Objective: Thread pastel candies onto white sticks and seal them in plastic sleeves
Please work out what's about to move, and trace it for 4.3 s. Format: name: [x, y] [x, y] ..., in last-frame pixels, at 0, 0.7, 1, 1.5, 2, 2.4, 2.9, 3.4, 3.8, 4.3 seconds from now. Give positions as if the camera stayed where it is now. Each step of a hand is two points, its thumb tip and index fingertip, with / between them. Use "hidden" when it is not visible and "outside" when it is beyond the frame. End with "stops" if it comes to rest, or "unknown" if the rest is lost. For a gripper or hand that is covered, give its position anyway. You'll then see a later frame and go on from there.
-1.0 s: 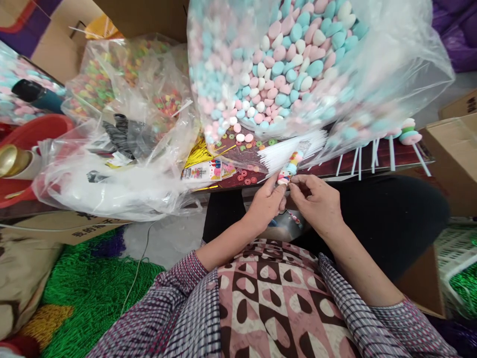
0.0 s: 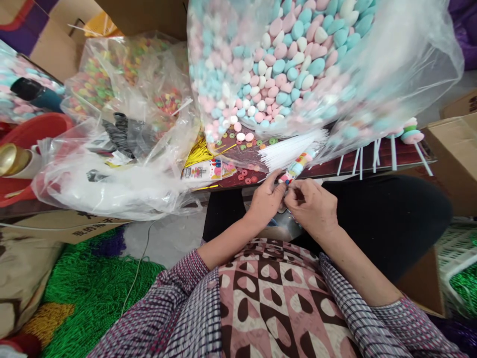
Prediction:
candy skewer in printed plastic sleeve: [295, 169] [274, 156] [273, 152] [272, 148] [270, 154] [265, 166] [276, 176] [265, 173] [256, 166] [267, 152]
right hand: [294, 188]/[291, 192] [288, 187]/[283, 187] [275, 190]/[269, 193] [288, 181]/[281, 176] [291, 175]/[283, 172] [281, 183]/[278, 187] [284, 188]/[278, 185] [277, 185]/[277, 197] [275, 193]/[275, 205] [286, 182]/[280, 191]

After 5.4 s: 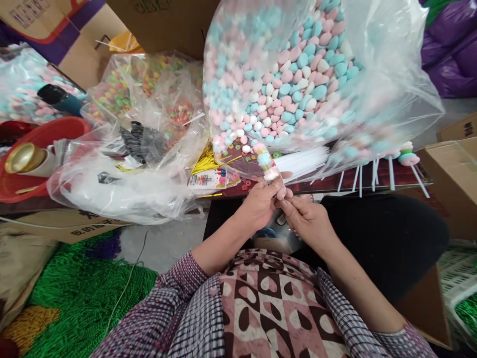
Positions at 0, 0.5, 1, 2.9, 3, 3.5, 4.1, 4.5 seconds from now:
candy skewer in printed plastic sleeve: [267, 164] [307, 184] [281, 177] [251, 154] [248, 153] [284, 176] [272, 159] [267, 163]
gold twist tie: hidden hidden hidden [246, 173] [244, 173] [269, 193] [268, 180] [267, 184]
left hand: [286, 174]/[290, 175] [310, 215]/[304, 229] [269, 195]/[274, 210] unknown
right hand: [284, 201]/[283, 215] [301, 187]/[292, 174] [272, 183]/[275, 169] [255, 178]/[255, 183] [255, 178]/[252, 182] [267, 193]/[261, 178] [272, 182]/[270, 184] [274, 187]/[270, 192]

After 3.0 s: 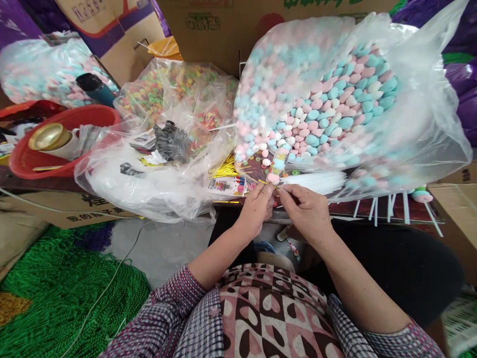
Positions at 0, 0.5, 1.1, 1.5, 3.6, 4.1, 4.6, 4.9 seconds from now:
candy skewer in printed plastic sleeve: [277, 166] [316, 193] [301, 176] [298, 178] outside hidden hidden hidden
clear plastic sleeve with colorful print: hidden hidden hidden hidden [241, 182] [254, 183] [274, 185] [313, 205]
gold twist tie: [270, 184] [298, 208] [294, 195] [295, 199] hidden hidden hidden hidden
left hand: [277, 181]/[272, 194] [299, 205]/[288, 225] [294, 184]/[290, 203] [299, 186]/[303, 177] [235, 179]/[229, 180] unknown
right hand: [281, 191]/[276, 194] [299, 208]/[289, 192] [297, 197]/[295, 199] [300, 202]/[295, 206] outside [448, 338]/[451, 339] outside [329, 207]/[319, 206]

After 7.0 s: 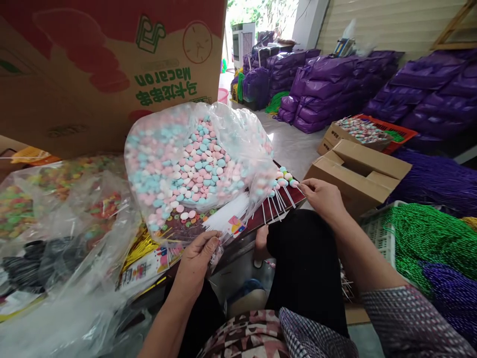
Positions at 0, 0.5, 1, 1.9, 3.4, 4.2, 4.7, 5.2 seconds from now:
pastel candy skewer on white stick: [290, 179] [297, 174] [277, 226] [270, 238] [262, 243] [243, 231] [221, 232] [218, 241]
clear plastic sleeve with colorful print: [226, 237] [220, 241] [223, 239] [225, 247] [226, 252] [201, 230] [195, 223] [187, 224]
left hand: [219, 236]/[219, 235] [211, 241]/[212, 238] [210, 243]/[212, 238] [213, 247]/[217, 243] [216, 252]/[219, 249] [155, 269]/[203, 210] [206, 231]/[213, 224] [187, 230]/[205, 217]
right hand: [296, 185]/[296, 188] [312, 186]/[311, 190] [297, 235]/[298, 236] [297, 246]/[294, 239] [286, 248]/[291, 256] [260, 249]/[258, 258] [241, 250]/[242, 260] [237, 256]/[237, 267]

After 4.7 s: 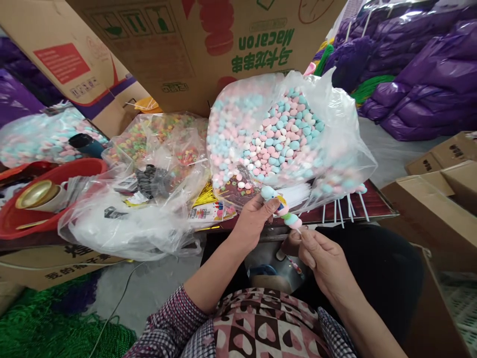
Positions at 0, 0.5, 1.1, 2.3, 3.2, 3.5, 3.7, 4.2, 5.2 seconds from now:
pastel candy skewer on white stick: [281, 207] [279, 213] [275, 202] [280, 192] [270, 196] [271, 195] [281, 199] [308, 229] [301, 225]
clear plastic sleeve with colorful print: [262, 189] [263, 185] [266, 186] [277, 189] [268, 192] [270, 191] [281, 195] [311, 226] [302, 222]
left hand: [279, 198]/[280, 196] [273, 189]/[282, 185] [291, 208]/[292, 209] [287, 213]/[280, 225] [283, 213]/[285, 205] [285, 213]/[289, 210] [288, 217]/[290, 220] [301, 236]/[306, 245] [302, 236]/[296, 246]
right hand: [302, 230]/[295, 239] [295, 234]/[288, 243] [293, 231]/[286, 233] [294, 230]/[286, 230] [291, 235]/[284, 218] [287, 235]/[278, 226] [310, 219]/[303, 209] [322, 199]/[321, 188] [316, 202]/[306, 200]

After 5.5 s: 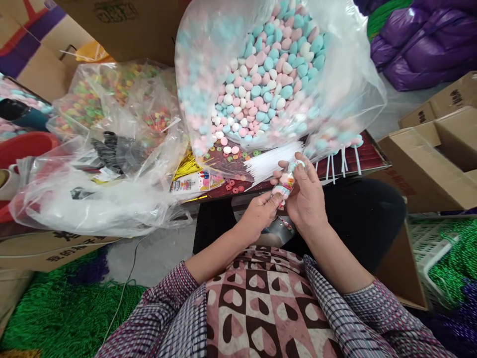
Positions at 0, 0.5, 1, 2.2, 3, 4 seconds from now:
pastel candy skewer on white stick: [287, 181] [289, 179] [279, 184] [291, 187] [260, 169] [256, 185]
clear plastic sleeve with colorful print: [288, 179] [291, 176] [280, 181] [293, 184] [259, 166] [255, 184]
left hand: [287, 191]/[282, 202] [277, 196]/[277, 193] [286, 205]/[278, 204] [280, 206]/[278, 215] [266, 184]/[262, 192] [249, 158]/[250, 154]
right hand: [298, 162]/[292, 158] [297, 164]/[298, 161] [282, 174]/[285, 163] [295, 167]/[290, 156] [265, 191]/[264, 201] [267, 199]/[264, 186]

